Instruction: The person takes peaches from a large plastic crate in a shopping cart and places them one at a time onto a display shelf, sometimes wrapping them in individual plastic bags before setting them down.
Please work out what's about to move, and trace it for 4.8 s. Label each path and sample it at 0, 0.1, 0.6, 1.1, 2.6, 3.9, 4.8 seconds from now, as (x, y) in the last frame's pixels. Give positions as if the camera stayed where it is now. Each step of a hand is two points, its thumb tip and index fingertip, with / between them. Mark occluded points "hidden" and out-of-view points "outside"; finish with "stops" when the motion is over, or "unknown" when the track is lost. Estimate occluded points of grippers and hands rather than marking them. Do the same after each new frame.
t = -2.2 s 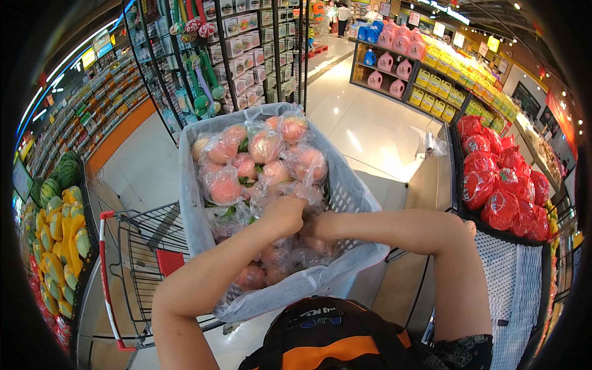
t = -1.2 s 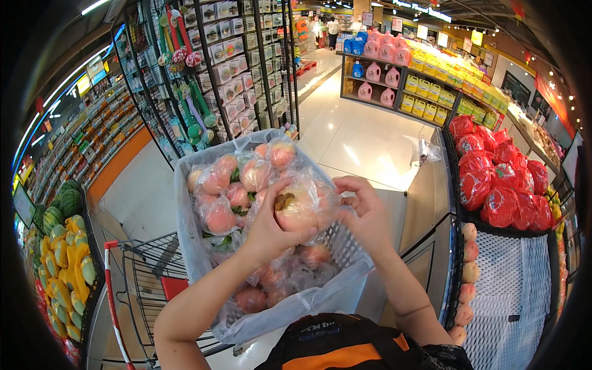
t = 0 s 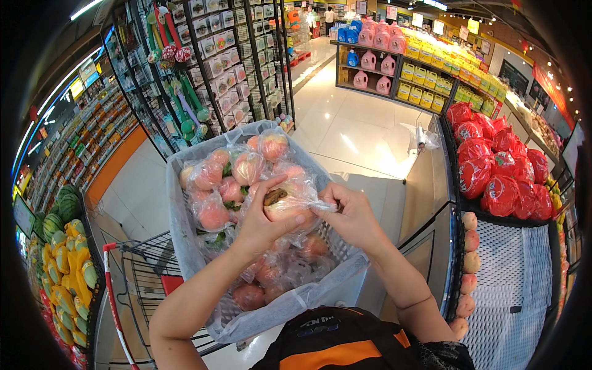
large peach with brown blemish: (288, 203) (286, 203) (286, 205) (280, 201) (289, 216) (300, 215) (423, 261)
clear plastic bag: (308, 200) (307, 199) (312, 197) (308, 194) (315, 195) (295, 198) (293, 236)
left hand: (302, 220)/(284, 180) (301, 217)/(285, 180) (295, 217)/(283, 179) (299, 215)/(276, 177) (272, 223)/(290, 186) (274, 197)/(287, 182) (267, 220)/(273, 212)
right hand: (316, 208)/(332, 208) (319, 208)/(332, 210) (329, 202)/(338, 204) (325, 201)/(327, 185) (339, 185)/(328, 176) (299, 235)/(311, 181) (446, 269)/(424, 241)

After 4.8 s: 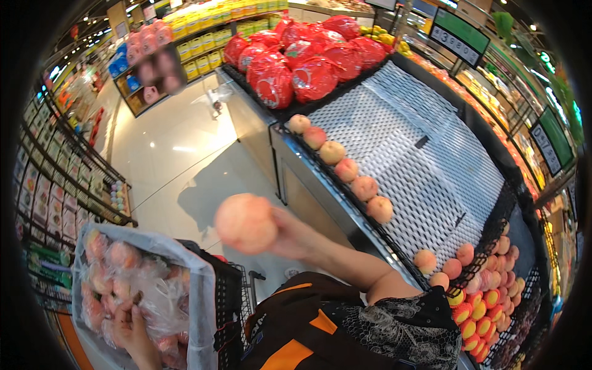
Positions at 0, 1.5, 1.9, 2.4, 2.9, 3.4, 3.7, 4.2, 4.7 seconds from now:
pale pink-yellow peach: (122, 255) (122, 255) (122, 255) (121, 260) (117, 240) (128, 263) (123, 265) (140, 269) (135, 274)
clear plastic bag: (159, 301) (215, 292) hidden hidden hidden hidden hidden hidden hidden
clear plastic bag: (124, 253) (124, 253) (124, 253) (122, 258) (121, 227) (137, 241) (140, 243) (161, 246) (157, 250)
left hand: (134, 310)/(131, 301) (232, 309)/(231, 302) (205, 296)/(203, 292) (182, 285)/(179, 279) (81, 300)/(85, 283) (94, 295)/(88, 278) (95, 295)/(87, 281) (94, 291)/(97, 275) (98, 288)/(104, 278)
right hand: (272, 210)/(236, 203) (189, 255)/(165, 250) (100, 266)/(83, 261) (115, 287)/(96, 278) (74, 242)/(77, 263) (91, 240)/(91, 233) (115, 275)/(116, 267) (106, 255)/(111, 258) (124, 282)/(125, 268)

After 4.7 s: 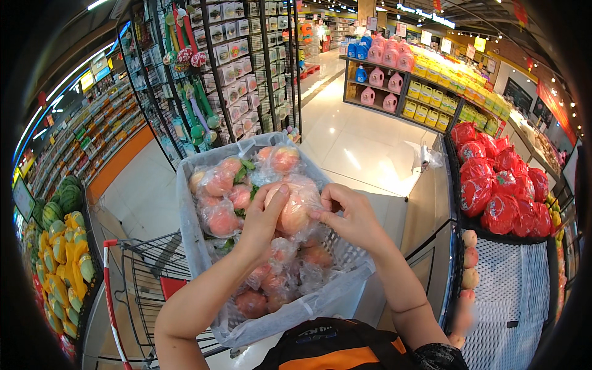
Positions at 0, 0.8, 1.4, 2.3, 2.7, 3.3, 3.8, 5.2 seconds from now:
pale pink-yellow peach: (292, 208) (294, 223) (337, 236) outside outside outside outside hidden
clear plastic bag: (305, 208) (304, 193) (295, 270) hidden hidden hidden hidden (322, 283)
left hand: (283, 188)/(287, 187) (263, 192)/(303, 185) (303, 244)/(307, 218) (289, 252)/(293, 245) (305, 253)/(306, 247) (296, 252)/(298, 246) (298, 253)/(302, 245) (319, 301)/(334, 280)
right hand: (314, 214)/(329, 209) (315, 215)/(317, 212) (331, 269)/(334, 205) outside outside outside outside (308, 266)/(298, 266)

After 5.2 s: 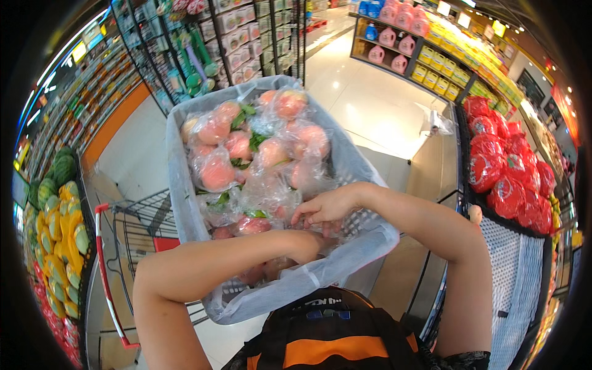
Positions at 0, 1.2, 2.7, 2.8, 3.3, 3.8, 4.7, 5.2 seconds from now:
pink peach in clear bag: (312, 142) (312, 142) (288, 119) (284, 119) (291, 133) (290, 128) (313, 146) (294, 138)
left hand: (321, 266)/(338, 242) (317, 176)/(322, 163) (292, 127)/(277, 109) (286, 123)/(275, 104) (292, 127)/(286, 109) (312, 156)/(270, 96) (311, 148)/(305, 126) (297, 132)/(295, 118)
right hand: (311, 226)/(299, 226) (324, 226)/(323, 222) (292, 129)/(298, 93) (293, 119)/(297, 96) (353, 103)/(336, 105) (352, 136)/(353, 139) (366, 123)/(366, 129) (371, 130)/(359, 128)

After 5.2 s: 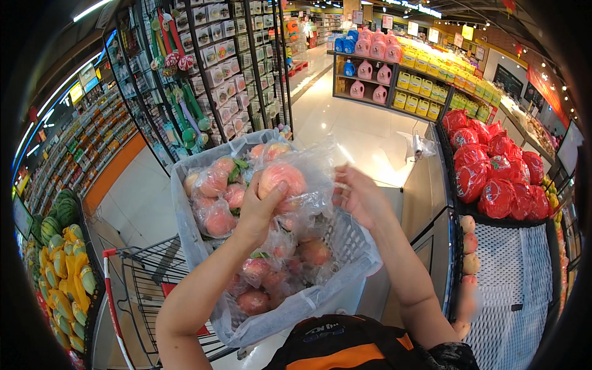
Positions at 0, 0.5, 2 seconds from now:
pink peach in clear bag: (282, 186) (292, 195) (293, 201)
left hand: (283, 182)/(281, 169) (279, 178)/(293, 177) (290, 196)/(292, 172)
right hand: (346, 170)/(337, 170) (318, 189)/(314, 184) (329, 180)/(332, 175)

